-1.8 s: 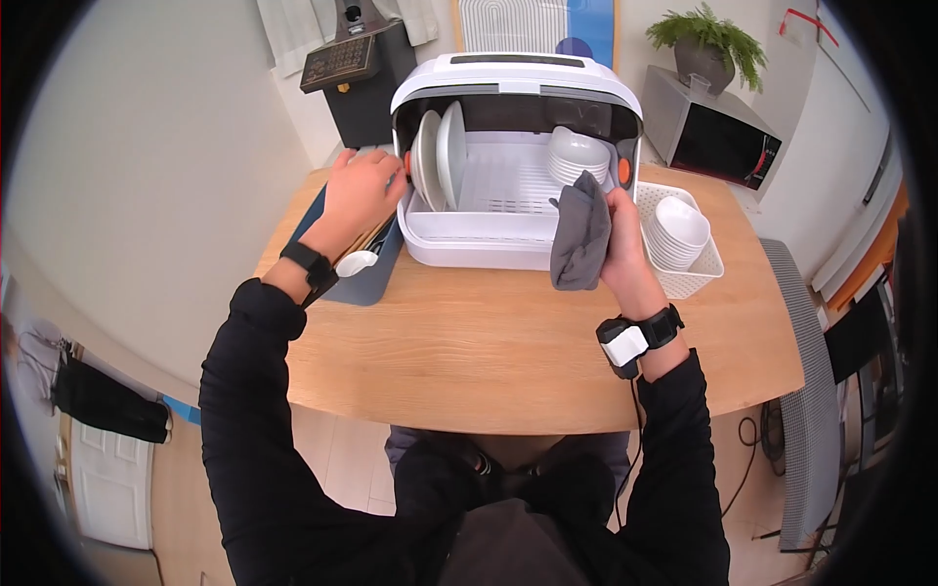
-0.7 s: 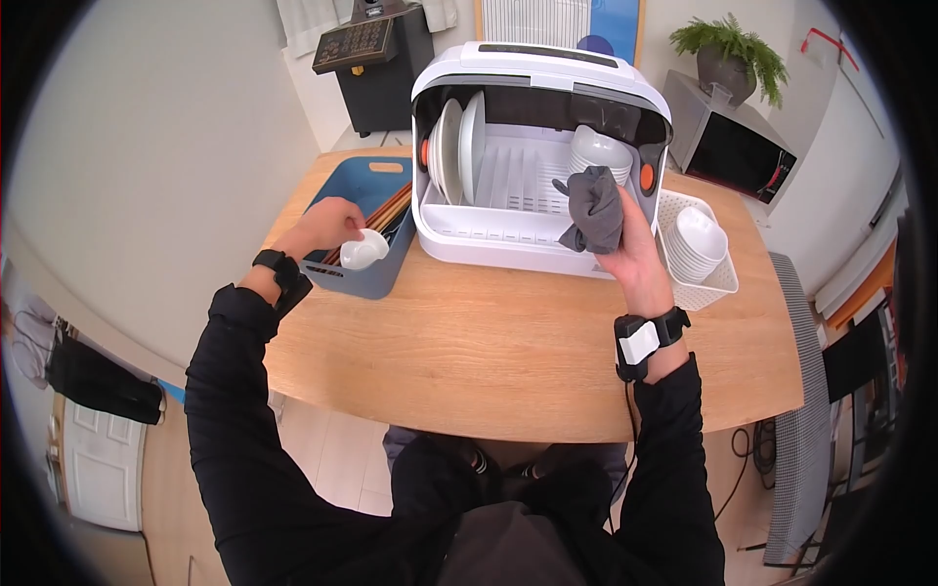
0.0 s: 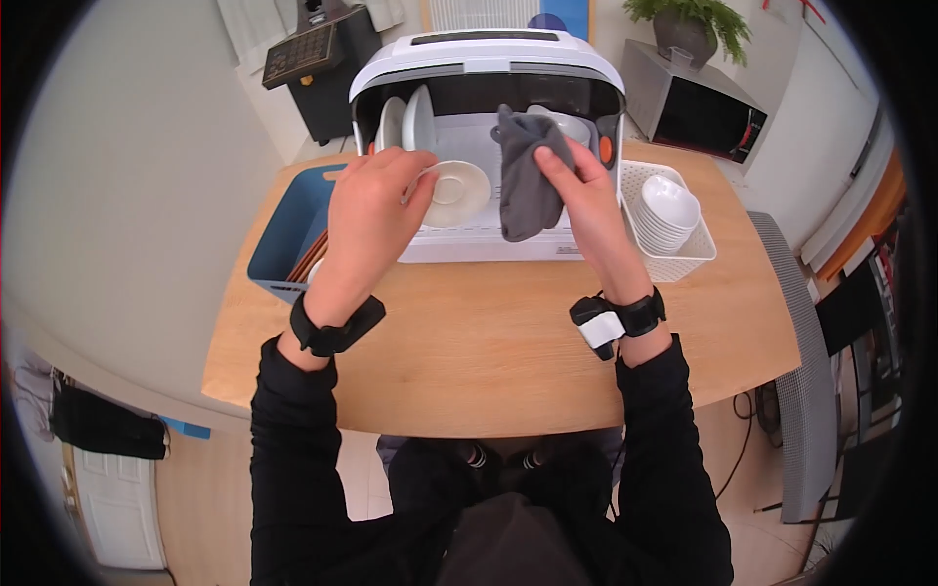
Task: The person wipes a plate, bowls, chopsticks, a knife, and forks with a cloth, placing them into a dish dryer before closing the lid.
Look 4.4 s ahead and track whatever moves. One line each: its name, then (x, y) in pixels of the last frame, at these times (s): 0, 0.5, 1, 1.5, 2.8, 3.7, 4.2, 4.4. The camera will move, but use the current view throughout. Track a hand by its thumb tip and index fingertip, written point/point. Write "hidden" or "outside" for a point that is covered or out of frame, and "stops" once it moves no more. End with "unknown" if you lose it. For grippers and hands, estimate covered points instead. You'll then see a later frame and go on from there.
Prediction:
gray cloth: (528, 173) (545, 213) (516, 194) (534, 182) (542, 159) (561, 182) (583, 196) (576, 194)
small white saucer: (453, 192) (519, 198) (493, 148) (512, 128) (517, 132) (546, 151) (553, 147) (545, 144)
left hand: (431, 177)/(432, 169) (507, 176)/(517, 167) (470, 138)/(467, 125) (488, 137)/(487, 124) (518, 164)/(516, 156) (527, 183)/(532, 167) (516, 175)/(529, 162) (505, 173)/(521, 160)
right hand: (540, 153)/(530, 132) (527, 192)/(530, 169) (507, 158)/(513, 146) (522, 147)/(528, 129) (540, 143)/(549, 132) (581, 121)/(584, 121) (584, 137)/(551, 134) (585, 129)/(546, 130)

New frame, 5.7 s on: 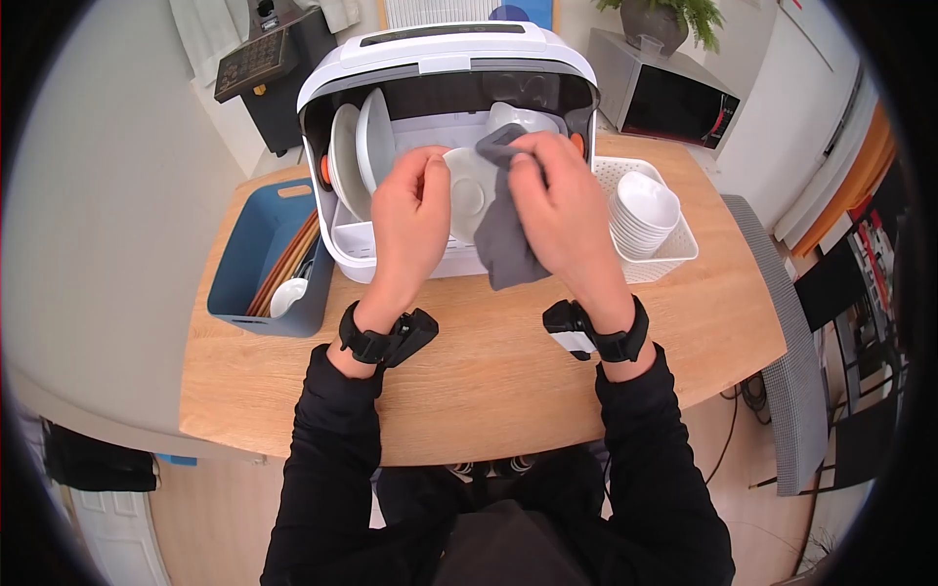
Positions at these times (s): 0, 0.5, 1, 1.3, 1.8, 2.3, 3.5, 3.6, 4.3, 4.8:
gray cloth: (506, 217) (498, 257) (506, 261) (506, 257) (532, 235) (542, 220) (540, 201) stops
small white saucer: (466, 193) (463, 171) (473, 172) (479, 169) (427, 179) hidden (395, 194) stops
left hand: (439, 159)/(451, 157) (436, 158)/(444, 158) (452, 168)/(456, 169) (465, 169)/(468, 167) (409, 151)/(408, 155) (398, 163)/(398, 165) (330, 184)/(334, 176) (279, 221)/(281, 217) (290, 284)/(296, 271) (289, 290)/(292, 278)
right hand: (516, 158)/(518, 148) (470, 226)/(470, 212) (482, 221)/(484, 208) (480, 211)/(479, 195) (518, 188)/(518, 178) (537, 170)/(536, 161) (551, 130)/(550, 130) stops

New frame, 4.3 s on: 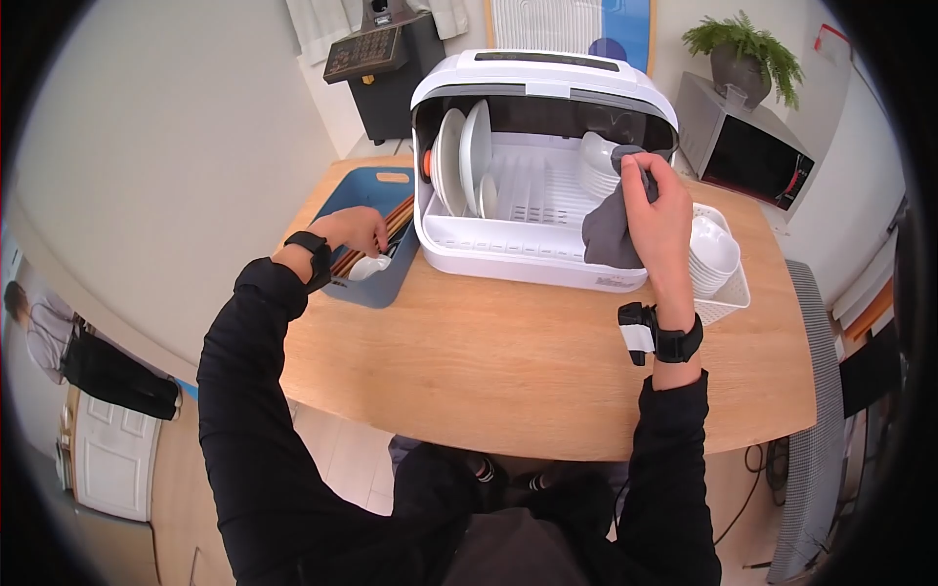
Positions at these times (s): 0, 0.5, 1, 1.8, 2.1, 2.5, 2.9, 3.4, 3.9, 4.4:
gray cloth: (611, 220) (615, 223) (610, 225) (586, 231) (566, 235) (565, 228) (575, 217) (572, 214) (570, 212) (572, 203)
small white saucer: (369, 267) (369, 266) (369, 231) (566, 204) (558, 200) (561, 164) (567, 162) (563, 170) (560, 177) (553, 178)
left hand: (373, 258)/(380, 248) (370, 264)/(375, 253) (356, 211)/(357, 203) (547, 212)/(556, 200) (540, 207)/(553, 198) (541, 173)/(549, 157) (550, 170)/(551, 146) (533, 200)/(544, 185) (525, 194)/(534, 181) (526, 193)/(531, 175)
right hand: (626, 163)/(629, 166) (631, 163)/(632, 166) (625, 163)/(626, 166) (593, 172)/(577, 178) (554, 229)/(557, 202) (557, 197)/(552, 191) (571, 191)/(573, 169) (561, 216)/(567, 189) (572, 203)/(579, 178) (576, 208)/(574, 172)

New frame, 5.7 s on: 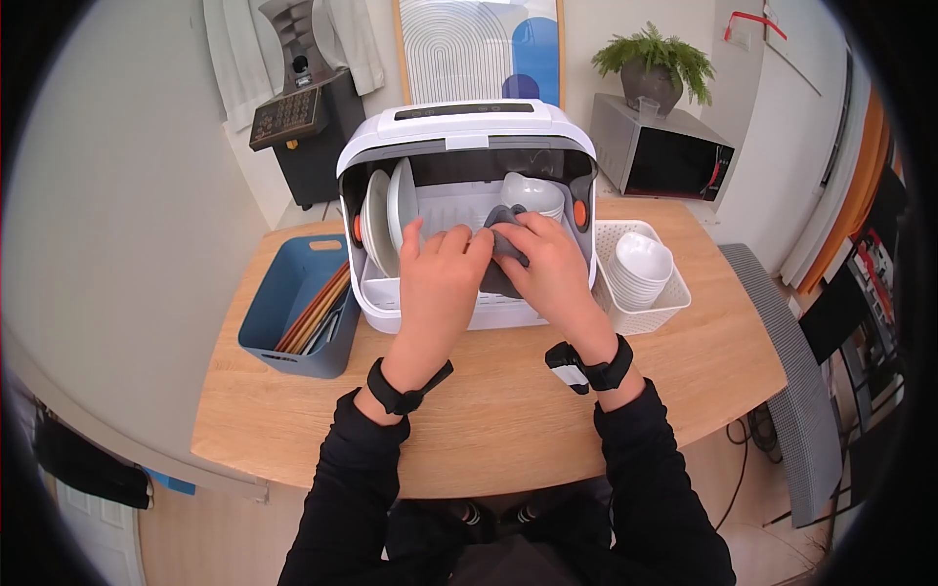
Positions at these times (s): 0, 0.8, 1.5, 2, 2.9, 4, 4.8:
gray cloth: (503, 252) (504, 250) (510, 245) (503, 223) (485, 242) (515, 259) (534, 282)
small white saucer: hidden (488, 234) (486, 232) (469, 253) (465, 204) (500, 208) (499, 233)
left hand: (470, 246)/(484, 226) (464, 244)/(467, 230) (457, 243)/(461, 229) (458, 217)/(468, 254) (433, 206)/(450, 216) (483, 231)/(484, 233) (463, 215)/(471, 208)
right hand: (500, 255)/(503, 225) (510, 250)/(509, 222) (517, 253)/(507, 221) (513, 254)/(483, 229) (498, 269)/(471, 230) (518, 217)/(526, 210) (528, 214)/(511, 221)

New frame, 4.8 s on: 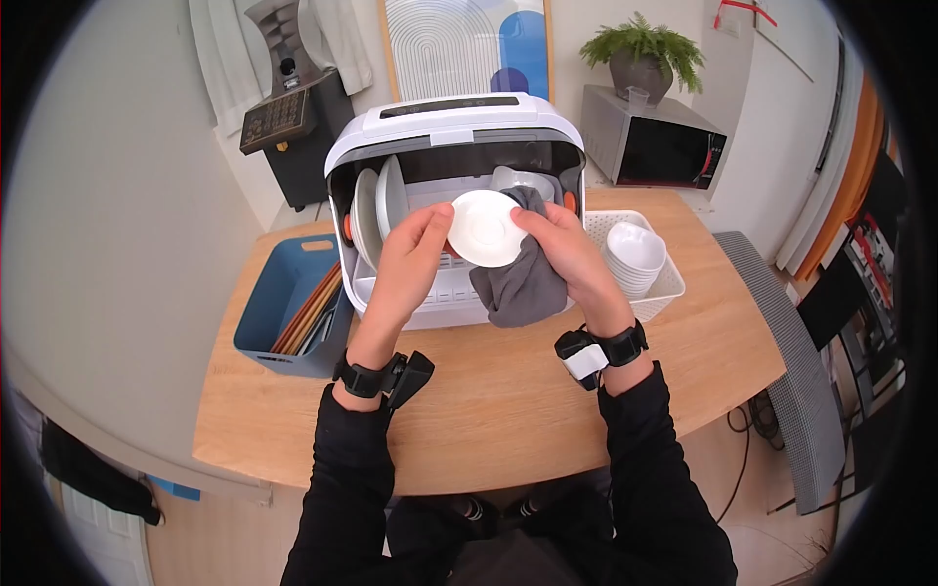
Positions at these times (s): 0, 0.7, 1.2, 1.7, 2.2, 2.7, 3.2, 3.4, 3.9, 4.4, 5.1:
gray cloth: (525, 275) (486, 280) (509, 292) (524, 294) (528, 294) (534, 289) (535, 286) (535, 286) (552, 225) (552, 218) (492, 233)
small white saucer: (487, 227) (455, 225) (474, 232) (471, 242) (432, 217) hidden hidden hidden hidden (411, 216) (411, 216)
left hand: (449, 210)/(458, 203) (448, 217)/(454, 217) (466, 232)/(470, 231) (454, 219)/(450, 219) (423, 184)/(415, 186) (424, 176)/(423, 176) (418, 182)/(417, 180) (412, 178)/(412, 177) (409, 190)/(407, 190) (426, 191)/(429, 183) (474, 246)/(466, 230)
right hand: (516, 207)/(499, 214) (474, 249)/(473, 237) (489, 259)/(486, 249) (505, 261)/(501, 255) (513, 257)/(509, 252) (523, 248)/(520, 246) (528, 245)/(525, 246) (528, 244)/(524, 244) (571, 189)/(569, 180) (575, 183)/(569, 174) (482, 245)/(493, 201)

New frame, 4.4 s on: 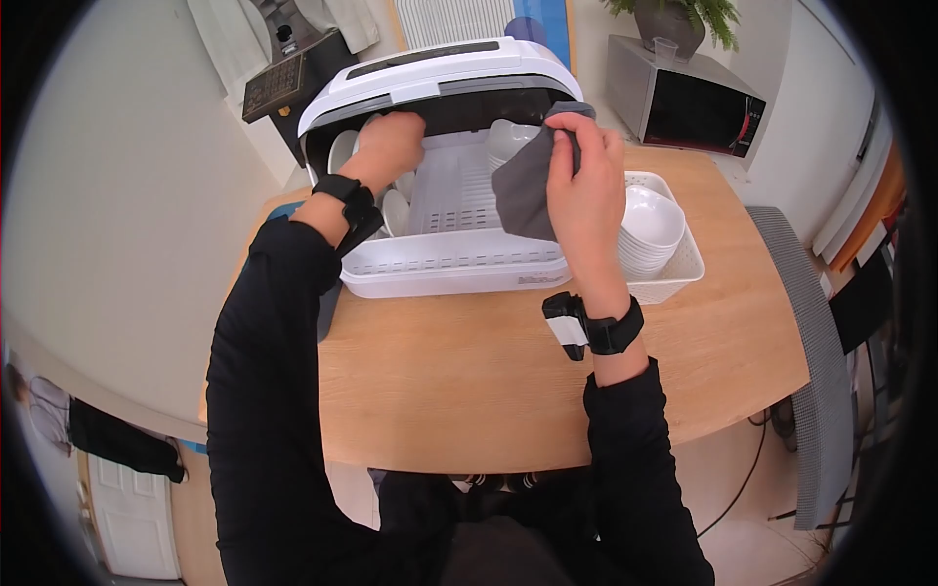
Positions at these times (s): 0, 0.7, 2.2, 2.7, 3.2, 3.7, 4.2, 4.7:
gray cloth: (531, 179) (460, 197) (469, 196) (458, 198) (445, 207) (445, 219) (441, 217) (485, 200)
pair of brown wooden chopsticks: hidden (269, 281) (293, 267) (275, 253) (308, 205) (416, 191) (405, 199) (380, 215)
left hand: (409, 150)/(414, 141) (439, 212)/(434, 193) (289, 278)/(288, 271) (275, 269)/(276, 262) (317, 217)/(327, 203) (421, 210)/(432, 189) (410, 221)/(422, 207) (397, 230)/(407, 214)
right hand: (559, 136)/(553, 126) (447, 212)/(462, 160) (474, 199)/(482, 175) (462, 203)/(473, 177) (441, 203)/(456, 182) (456, 197)/(443, 188) (438, 196)/(445, 179) (493, 174)/(491, 154)

